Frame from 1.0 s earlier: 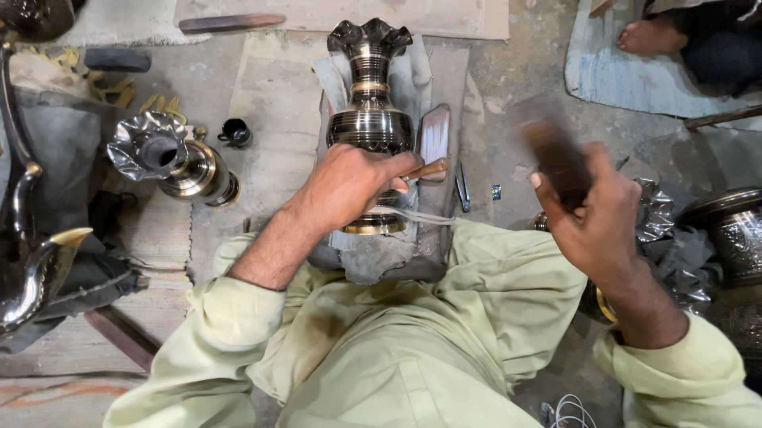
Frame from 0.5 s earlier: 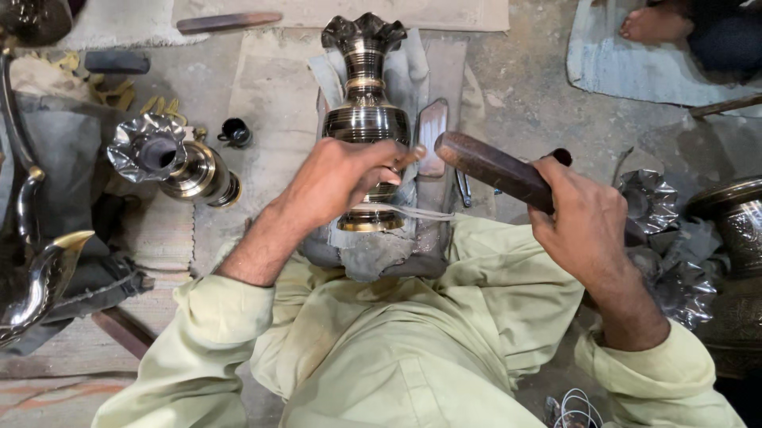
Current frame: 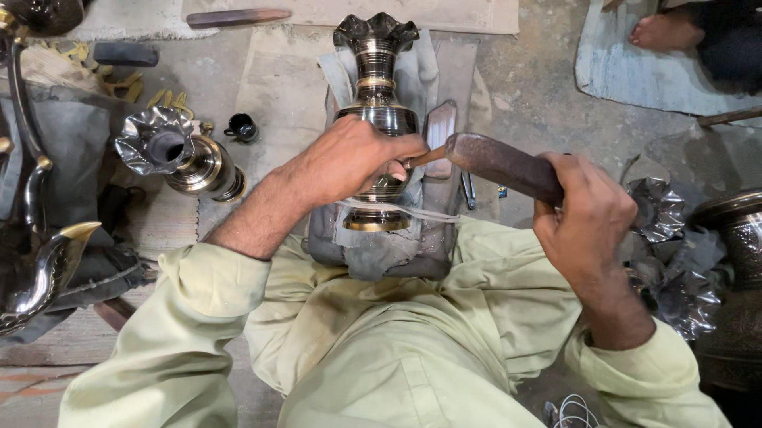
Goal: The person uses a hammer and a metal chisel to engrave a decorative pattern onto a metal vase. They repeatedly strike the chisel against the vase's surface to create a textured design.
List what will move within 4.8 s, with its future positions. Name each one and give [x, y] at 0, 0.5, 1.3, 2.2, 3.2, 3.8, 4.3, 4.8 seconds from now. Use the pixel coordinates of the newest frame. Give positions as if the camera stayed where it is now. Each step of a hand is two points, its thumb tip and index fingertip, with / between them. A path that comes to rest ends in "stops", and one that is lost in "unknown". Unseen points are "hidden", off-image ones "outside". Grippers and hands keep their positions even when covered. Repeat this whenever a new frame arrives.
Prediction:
dark wooden hammer stick: [538, 178] [554, 162] [542, 76] [534, 101] [499, 204] [475, 209] [485, 233] [485, 233]
small chisel with brown handle: [423, 158] [420, 152] [373, 145] [381, 146] [425, 201] [424, 196] [423, 192] [419, 190]
left hand: [404, 173]/[415, 152] [399, 168]/[409, 148] [377, 161]/[372, 144] [390, 159]/[381, 139] [426, 213]/[420, 197] [426, 221]/[420, 196] [427, 220]/[418, 192] [423, 220]/[412, 196]
right hand: [540, 189]/[552, 160] [540, 172]/[561, 149] [524, 109]/[559, 72] [542, 119]/[530, 78] [478, 213]/[485, 204] [470, 211]/[467, 185] [448, 211]/[429, 212] [462, 220]/[440, 221]

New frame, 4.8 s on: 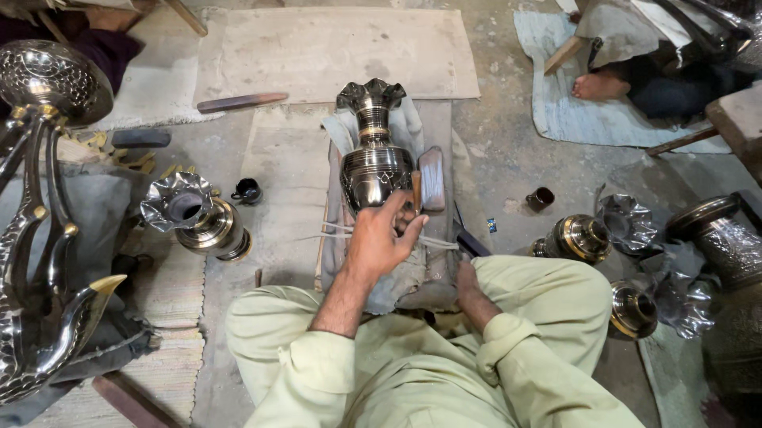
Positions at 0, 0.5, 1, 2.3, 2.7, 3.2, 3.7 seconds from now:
right hand: [458, 248]/[437, 252] [450, 291]/[468, 265] [433, 316]/[444, 313] [452, 254]/[455, 247] [467, 235]/[466, 238] [462, 242]/[461, 237] [482, 267]/[483, 250]

